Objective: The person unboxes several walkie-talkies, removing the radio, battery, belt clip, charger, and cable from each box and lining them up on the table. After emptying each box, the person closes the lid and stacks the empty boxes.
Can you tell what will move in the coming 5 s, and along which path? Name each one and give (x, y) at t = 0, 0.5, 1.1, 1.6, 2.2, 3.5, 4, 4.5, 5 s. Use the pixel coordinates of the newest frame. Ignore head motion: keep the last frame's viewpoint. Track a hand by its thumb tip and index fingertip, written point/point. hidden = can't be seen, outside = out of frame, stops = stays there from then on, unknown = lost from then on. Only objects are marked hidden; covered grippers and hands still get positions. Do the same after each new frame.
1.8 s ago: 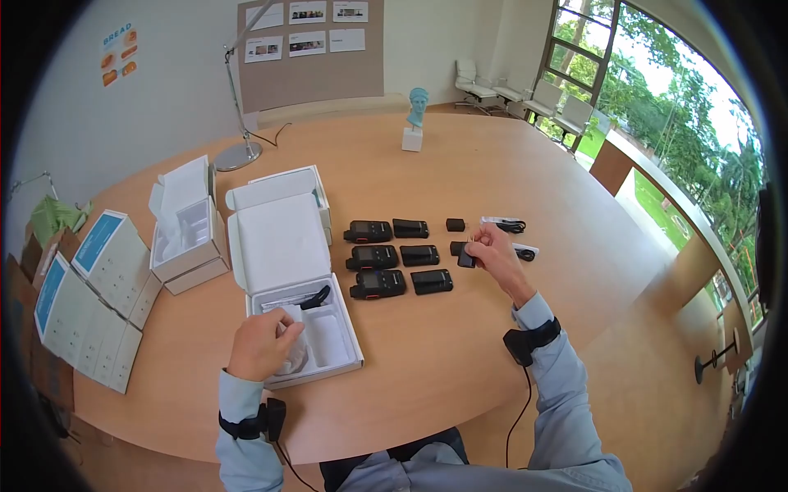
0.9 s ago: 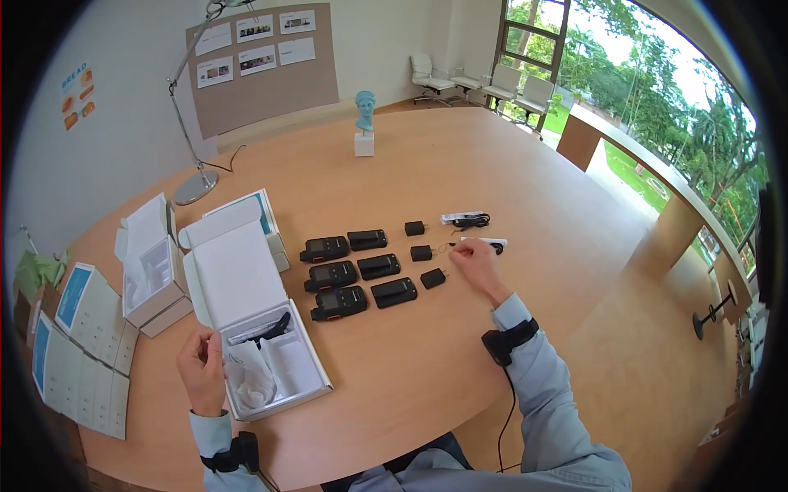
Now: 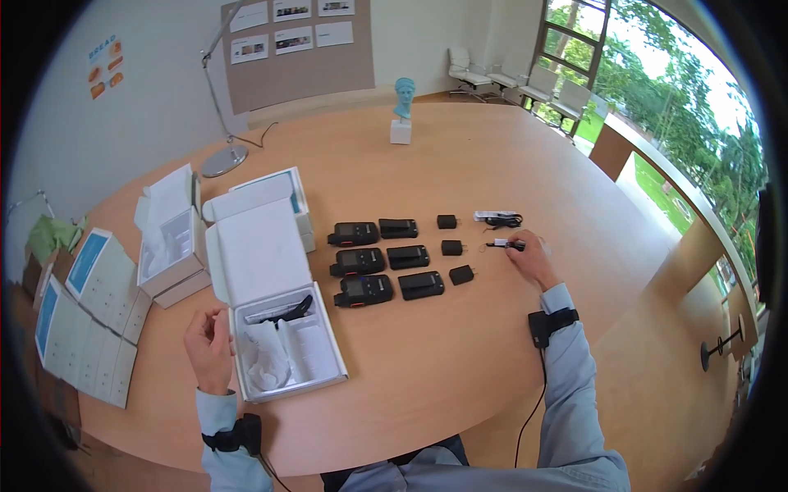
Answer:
black cable bundle with white packet: (286, 314) (286, 314) (266, 318) (263, 321) (258, 308) (526, 267) (519, 259) (516, 264) (517, 267)
left hand: (223, 312)/(228, 314) (247, 330)/(245, 318) (253, 353)/(251, 352) (255, 351)/(253, 352) (254, 350)/(252, 352) (253, 354)/(251, 345) (254, 353)/(254, 339) stops
right hand: (510, 250)/(512, 242) (385, 273)/(379, 259) (294, 305)/(289, 303) (288, 309)/(283, 305) (282, 302)/(283, 298) (539, 276)/(543, 266) (531, 279)/(526, 256) stops

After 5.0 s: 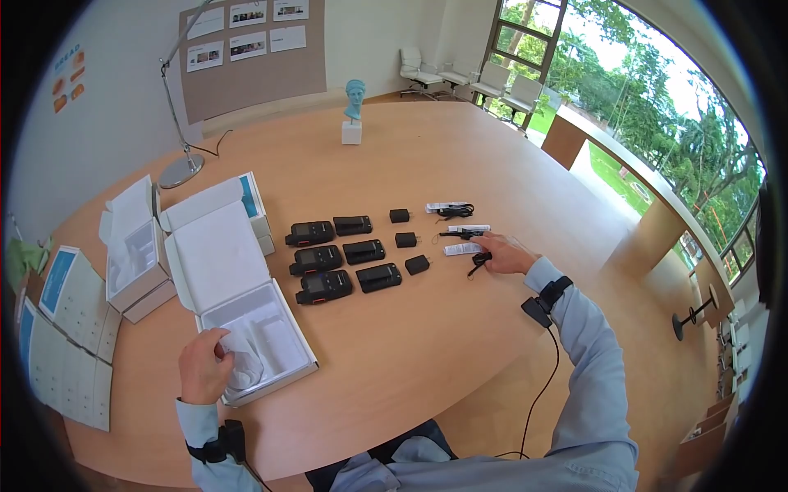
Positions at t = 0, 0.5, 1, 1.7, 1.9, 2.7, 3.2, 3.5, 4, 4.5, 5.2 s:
white product box with tray: (245, 315) (245, 315) (245, 315) (245, 315) (245, 315) (245, 315) (235, 327) (227, 345) (175, 402) (138, 393) (125, 393)
white box with teal lid: (249, 197) (249, 197) (249, 197) (249, 197) (249, 197) (249, 197) (249, 197) (249, 197) (249, 197) (249, 197) (223, 212)
left hand: (229, 355)/(225, 337) (229, 356)/(226, 337) (229, 354)/(224, 336) (228, 355)/(224, 336) (227, 355)/(223, 335) (230, 349)/(228, 336) (200, 346)/(192, 332) (195, 365)/(188, 355) (145, 411)/(141, 402) (122, 410)/(115, 402) (150, 349)/(145, 333)
right hand: (486, 260)/(474, 244) (488, 252)/(477, 238) (463, 250)/(442, 253) (494, 231)/(491, 221) (486, 236)/(481, 224) (353, 290)/(353, 280) (292, 337)/(304, 334) (289, 354)/(293, 348) (230, 396)/(237, 385) (175, 377)/(187, 374) (253, 208)/(267, 214)

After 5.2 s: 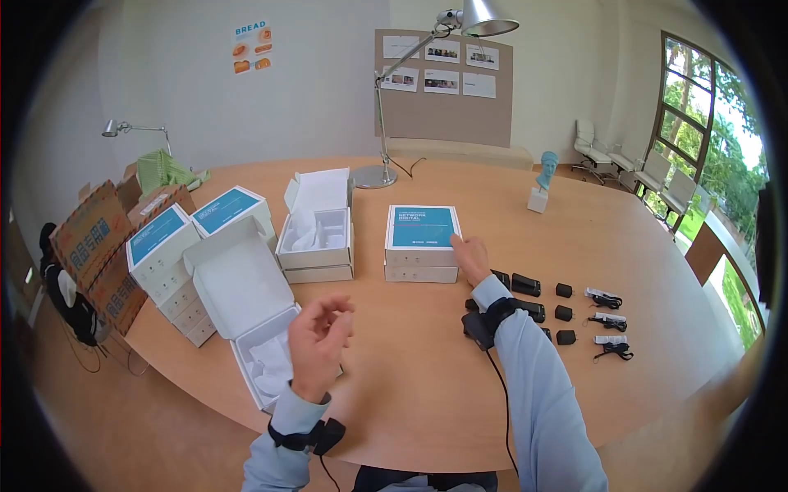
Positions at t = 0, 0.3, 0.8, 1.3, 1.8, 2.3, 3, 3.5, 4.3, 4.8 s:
white product box with tray: (265, 335) (265, 335) (265, 335) (265, 335) (265, 335) (265, 335) (284, 337) (284, 324) (350, 286) (338, 214)
white box with teal lid: (422, 231) (422, 232) (414, 228) (415, 304) (406, 320) (404, 326) (403, 326) (403, 329) stops
left hand: (342, 315)/(343, 300) (381, 308)/(382, 297) (382, 318)/(375, 292) (396, 353)/(407, 312) (383, 372)/(392, 329) (306, 368)/(297, 341) (238, 328)/(239, 330) (233, 311)/(237, 307) (301, 260)/(304, 263) (284, 274)/(286, 269)
right hand: (452, 239)/(459, 248) (451, 239)/(456, 253) (447, 233)/(446, 243) (451, 317)/(454, 303) (442, 330)/(443, 318) (443, 339)/(446, 324) (441, 341)/(446, 326) (439, 345)/(446, 331) (404, 319)/(407, 302) (388, 231)/(391, 228)

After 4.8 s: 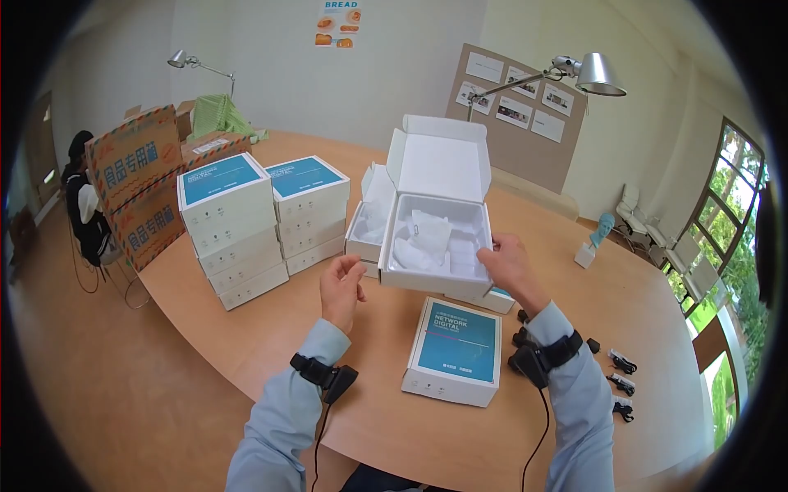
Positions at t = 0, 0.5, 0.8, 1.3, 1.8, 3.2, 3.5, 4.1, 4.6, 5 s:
white product box with tray: (438, 221) (396, 192) (391, 202) stops
white box with teal lid: (456, 349) (456, 349) (456, 349) (456, 349) (456, 350) (459, 331) (459, 330) (459, 328) (459, 328) (472, 320)
black walkie-talkie: hidden hidden hidden hidden hidden (474, 354) (474, 354) (474, 354) (476, 353) (493, 330)
translucent plastic sleeve: hidden hidden hidden hidden hidden (477, 351) (477, 351) (476, 352) (478, 350) (498, 327)
left hand: (361, 264)/(361, 259) (358, 272)/(355, 266) (364, 275)/(363, 269) (422, 321)/(416, 305) (428, 351)/(427, 331) (423, 339)/(419, 317) (423, 338)/(413, 319) (423, 339)/(414, 321) (420, 331)/(413, 313) (479, 331)/(467, 309)
right hand: (482, 252)/(482, 250) (427, 207)/(429, 217) (421, 216)/(427, 229) (479, 255)/(481, 250) (494, 396)/(502, 368) (501, 313)/(501, 301) (490, 333)/(491, 329) (490, 337)/(486, 336) (489, 332)/(492, 335) (513, 315)/(515, 315)

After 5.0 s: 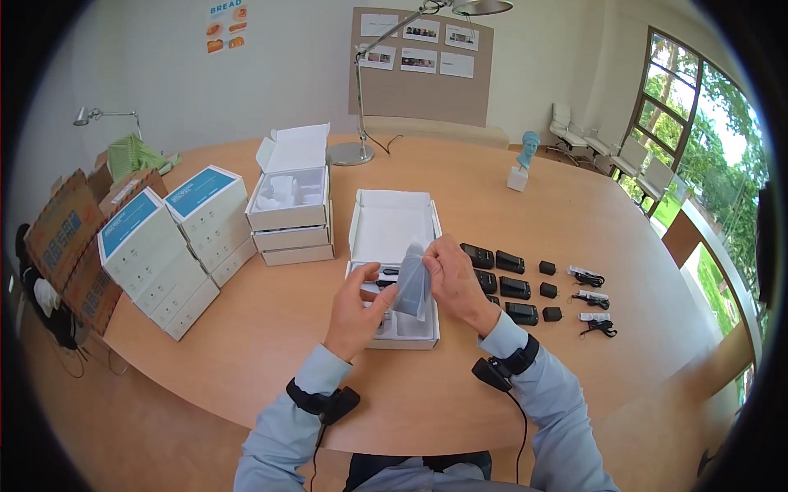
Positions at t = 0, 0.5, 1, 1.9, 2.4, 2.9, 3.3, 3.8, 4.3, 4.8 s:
black walkie-talkie: (412, 283) (410, 281) (419, 278) (408, 287) (408, 282) (453, 250) (450, 253) (445, 279) (419, 300) (452, 319)
translucent plastic sleeve: (412, 279) (417, 275) (425, 275) (406, 284) (387, 275) (445, 292) (423, 299) (431, 297) stops
black battery with belt clip: hidden hidden hidden hidden hidden hidden hidden hidden (429, 291) (466, 314)
left hand: (393, 289)/(378, 268) (411, 307)/(406, 278) (410, 305)/(398, 282) (350, 291)/(353, 291) (320, 286)/(323, 287) (403, 325)/(408, 326) (430, 337)/(413, 324) (414, 308)/(405, 297) (421, 305)/(427, 284) (449, 343)/(450, 298)
right hand: (428, 262)/(430, 261) (423, 283)/(424, 261) (428, 282)/(422, 268) (437, 271)/(416, 274) (444, 265)/(423, 265) (488, 237)/(467, 244) (484, 237)/(463, 247) (468, 247)/(451, 260) (442, 278)/(436, 264) (469, 292)/(462, 293)

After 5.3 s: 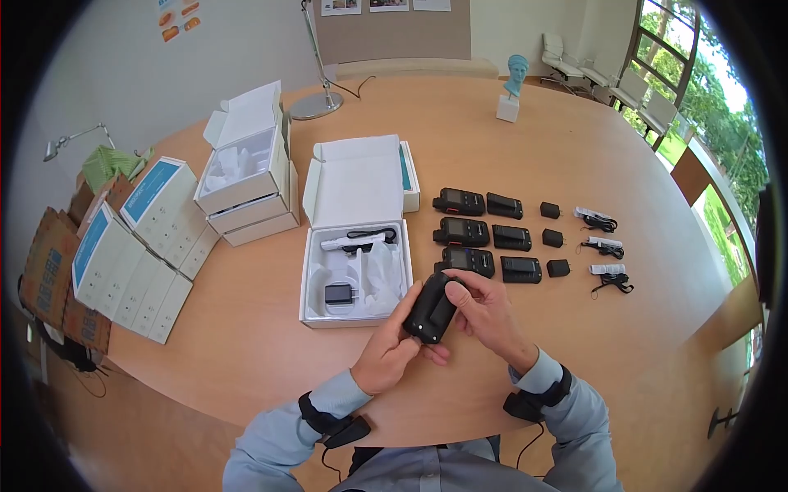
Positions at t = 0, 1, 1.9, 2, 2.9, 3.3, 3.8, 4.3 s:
black walkie-talkie: (430, 309) (434, 309) (407, 307) (409, 311) (414, 319) (467, 288) (460, 306) (459, 312)
black battery with belt clip: (435, 310) (454, 310) (530, 303) (529, 309) (543, 318) stops
black charger plug: (339, 293) (339, 293) (339, 293) (339, 293) (339, 293) (339, 293) (340, 294) (336, 264)
left hand: (415, 341)/(419, 283) (422, 336)/(420, 282) (414, 335)/(405, 279) (420, 343)/(414, 287) (421, 323)/(410, 299) (382, 300)/(376, 287) (334, 302)/(341, 279) (342, 283)/(328, 249)
right hand: (449, 285)/(444, 277) (452, 296)/(448, 274) (526, 304)/(520, 282) (526, 310)/(521, 291) (423, 351)/(431, 296) (481, 313)/(481, 269) (477, 324)/(465, 288) (465, 315)/(464, 279)

